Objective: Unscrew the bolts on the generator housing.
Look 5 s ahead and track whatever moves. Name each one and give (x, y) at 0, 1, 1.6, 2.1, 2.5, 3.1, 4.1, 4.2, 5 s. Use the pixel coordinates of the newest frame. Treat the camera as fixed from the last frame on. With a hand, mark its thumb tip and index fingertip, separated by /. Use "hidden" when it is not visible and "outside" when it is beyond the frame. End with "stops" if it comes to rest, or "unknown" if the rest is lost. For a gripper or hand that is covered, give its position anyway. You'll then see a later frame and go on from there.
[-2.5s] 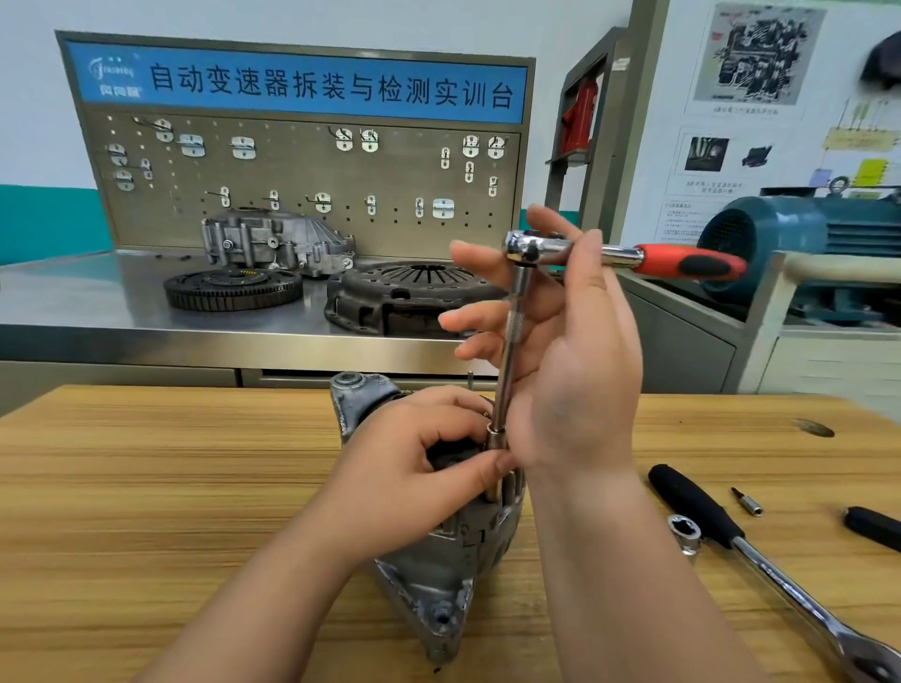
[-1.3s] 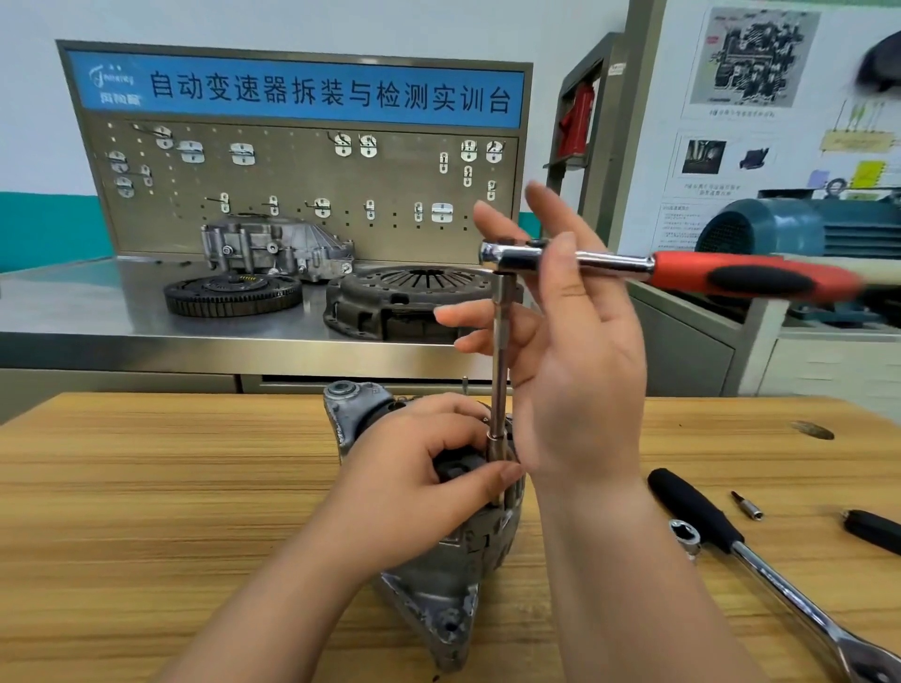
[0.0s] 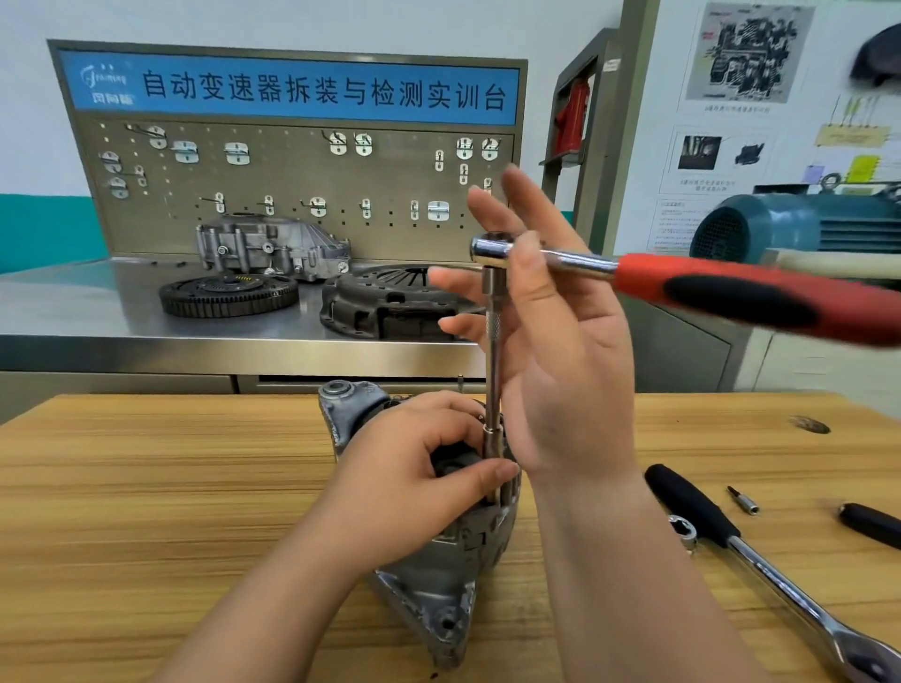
red-handled ratchet wrench with extension and socket: (591, 265) (616, 260) (619, 259) (612, 254) (566, 269) (542, 271) (601, 251) (604, 250) (573, 271)
left hand: (516, 469)/(505, 473) (513, 467)/(490, 467) (514, 464)/(498, 468) (516, 465)/(505, 458) (520, 463)/(497, 459) (517, 458)/(499, 454) (513, 458)/(494, 467) stops
right hand: (506, 239)/(495, 174) (527, 234)/(506, 190) (548, 233)/(506, 205) (573, 228)/(499, 202) (492, 237)/(485, 177) (473, 243)/(466, 175) (551, 230)/(490, 213) (526, 234)/(497, 200) (494, 235)/(485, 179)

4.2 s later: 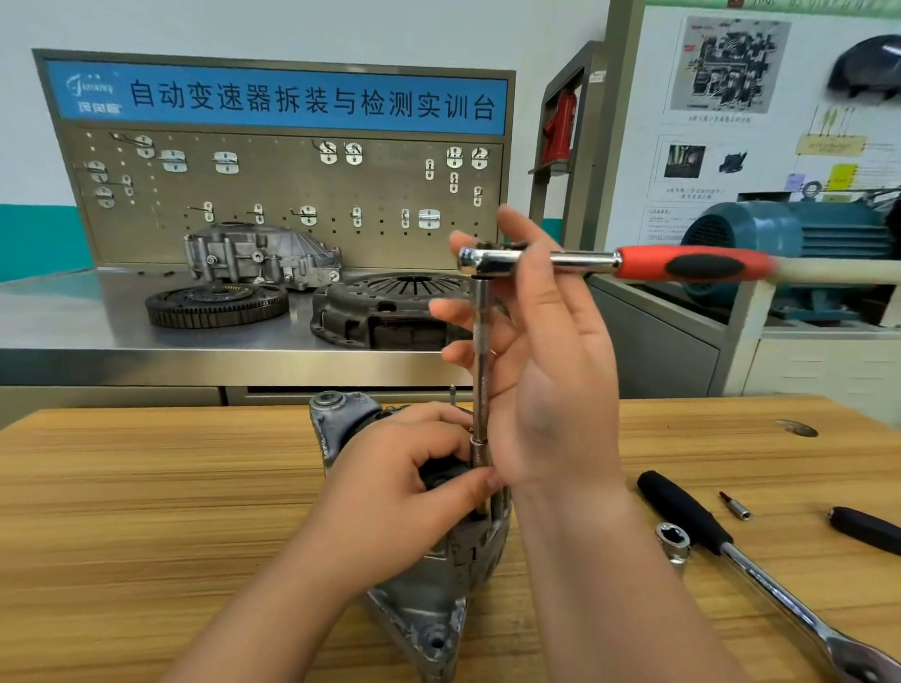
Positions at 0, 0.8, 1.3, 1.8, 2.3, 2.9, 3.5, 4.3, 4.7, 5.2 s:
red-handled ratchet wrench with extension and socket: (591, 260) (561, 282) (599, 274) (602, 269) (606, 271) (619, 274) (609, 269) (601, 268) (569, 273) (530, 278)
left hand: (503, 471)/(478, 481) (507, 476)/(480, 481) (505, 472)/(480, 484) (508, 474)/(490, 476) (504, 473)/(493, 465) (507, 473)/(495, 470) (510, 475)/(495, 469) (502, 474)/(483, 478) (511, 473)/(489, 462) (515, 472)/(481, 470)
right hand: (514, 246)/(484, 211) (481, 247)/(471, 191) (507, 251)/(494, 196) (546, 243)/(501, 209) (524, 244)/(489, 195) (539, 239)/(502, 196) (530, 239)/(491, 204) (539, 244)/(493, 209) (482, 254)/(477, 198) (466, 257)/(475, 195)

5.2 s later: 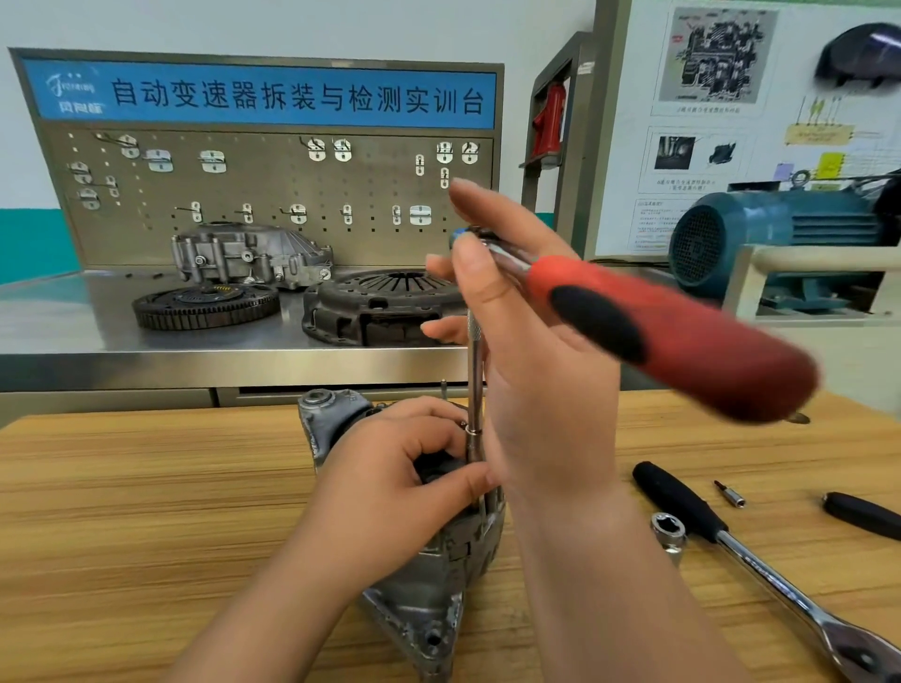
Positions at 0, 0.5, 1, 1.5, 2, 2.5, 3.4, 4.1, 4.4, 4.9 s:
red-handled ratchet wrench with extension and socket: (515, 265) (580, 252) (588, 251) (603, 253) (540, 259) (530, 259) (600, 249) (594, 247) (553, 249) (586, 241)
left hand: (507, 465)/(473, 464) (504, 466)/(477, 480) (508, 471)/(488, 473) (504, 465)/(486, 468) (502, 465)/(489, 455) (498, 460)/(486, 461) (508, 462)/(495, 457) (501, 459)/(487, 473) (504, 463)/(473, 484) (505, 469)/(473, 491)
right hand: (450, 245)/(456, 179) (483, 227)/(468, 179) (530, 225)/(486, 192) (534, 228)/(494, 180) (464, 237)/(452, 183) (452, 234)/(447, 200) (520, 224)/(479, 219) (537, 216)/(470, 210) (471, 234)/(461, 176) (498, 216)/(462, 186)

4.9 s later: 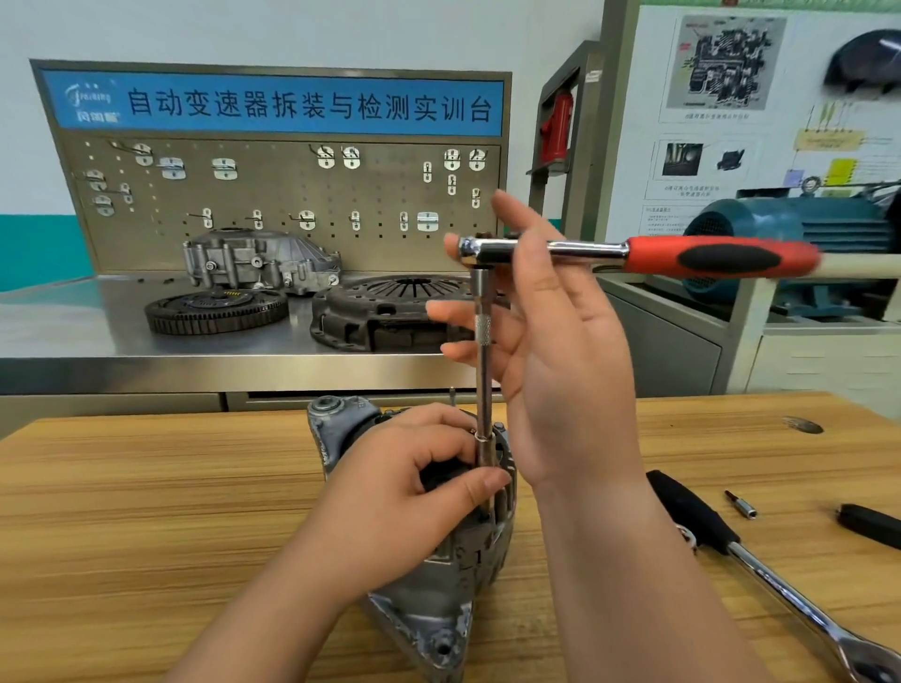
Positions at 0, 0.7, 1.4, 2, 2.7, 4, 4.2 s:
red-handled ratchet wrench with extension and socket: (598, 252) (589, 260) (569, 268) (568, 263) (540, 266) (570, 257) (599, 250)
left hand: (515, 477)/(483, 499) (512, 477)/(500, 490) (509, 473)/(499, 469) (504, 465)/(494, 464) (504, 466)/(491, 474) (503, 470)/(498, 465) (506, 465)/(506, 469)
right hand: (510, 228)/(475, 198) (492, 238)/(480, 186) (474, 243)/(480, 166) (472, 247)/(470, 177) (460, 249)/(461, 180) (481, 245)/(471, 190) (514, 237)/(482, 203)

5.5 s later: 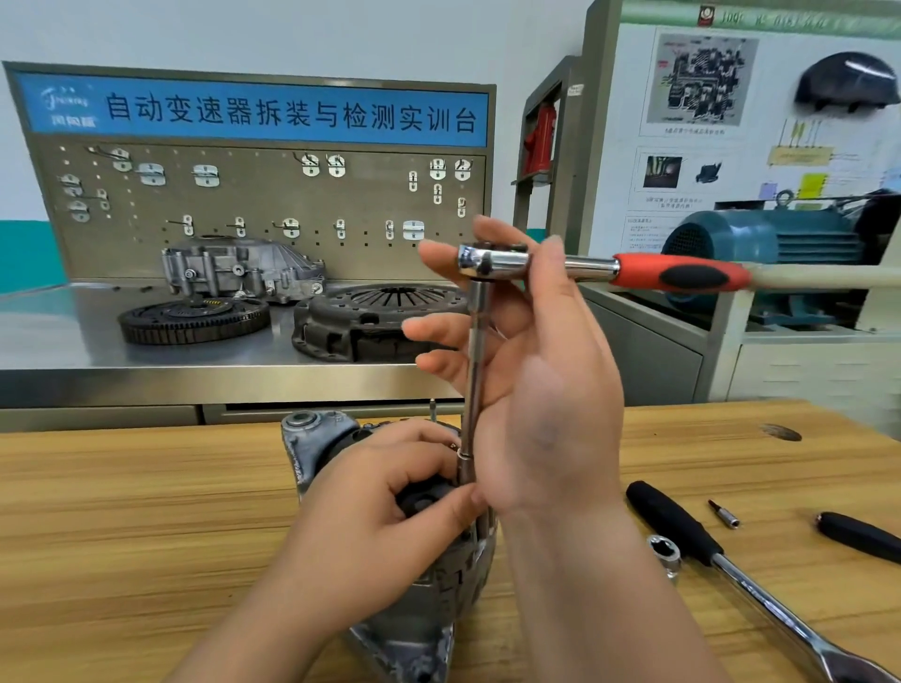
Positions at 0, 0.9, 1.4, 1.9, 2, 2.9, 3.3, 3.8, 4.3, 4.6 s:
red-handled ratchet wrench with extension and socket: (591, 269) (520, 275) (559, 272) (587, 269) (559, 276) (594, 269) (551, 276) (549, 268) (576, 262) (593, 266)
left hand: (495, 490)/(485, 487) (488, 486)/(480, 480) (493, 488)/(482, 481) (489, 489)/(476, 497) (498, 490)/(469, 491) (488, 482)/(485, 471) (492, 482)/(471, 469) (486, 484)/(474, 472) (484, 485)/(478, 473) (494, 488)/(468, 479)
right hand: (535, 229)/(461, 217) (449, 260)/(444, 198) (465, 257)/(456, 192) (491, 246)/(466, 193) (465, 257)/(456, 196) (519, 241)/(461, 215) (458, 254)/(444, 200) (449, 261)/(453, 193) (485, 249)/(468, 191) (517, 244)/(459, 212)

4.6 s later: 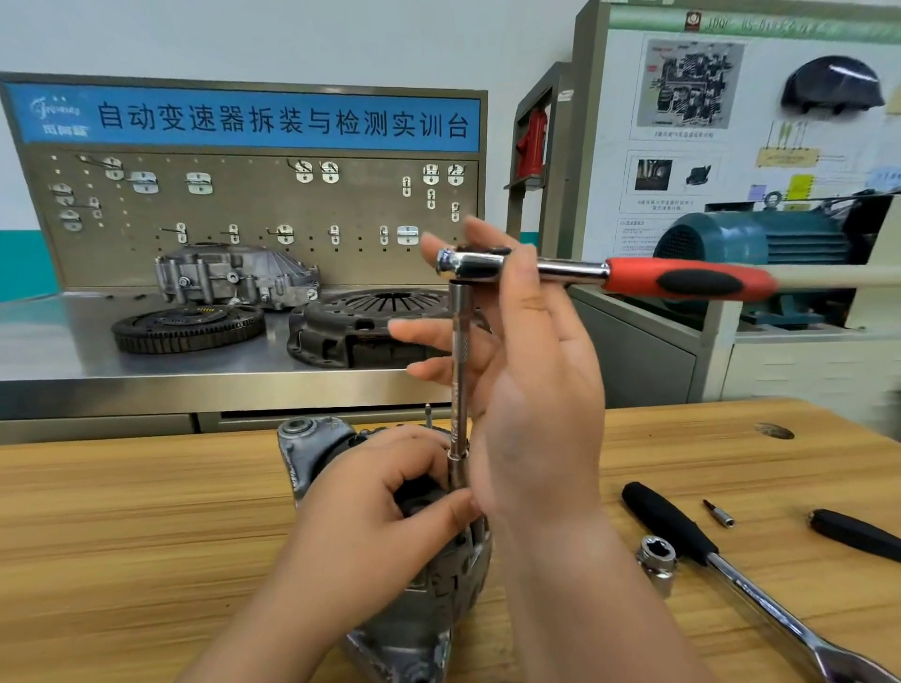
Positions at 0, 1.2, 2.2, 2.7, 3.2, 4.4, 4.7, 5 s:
red-handled ratchet wrench with extension and socket: (580, 272) (576, 272) (513, 282) (562, 270) (571, 271) (565, 263) (542, 277) (581, 272)
left hand: (489, 492)/(463, 483) (485, 489)/(479, 473) (491, 494)/(472, 479) (485, 490)/(466, 494) (484, 492)/(476, 498) (484, 488)/(480, 481) (487, 486)/(482, 483) (487, 494)/(473, 493)
right hand: (506, 251)/(449, 221) (497, 249)/(447, 209) (434, 268)/(433, 203) (463, 252)/(445, 200) (529, 241)/(444, 239) (502, 242)/(422, 255) (446, 260)/(440, 206) (530, 242)/(451, 221)

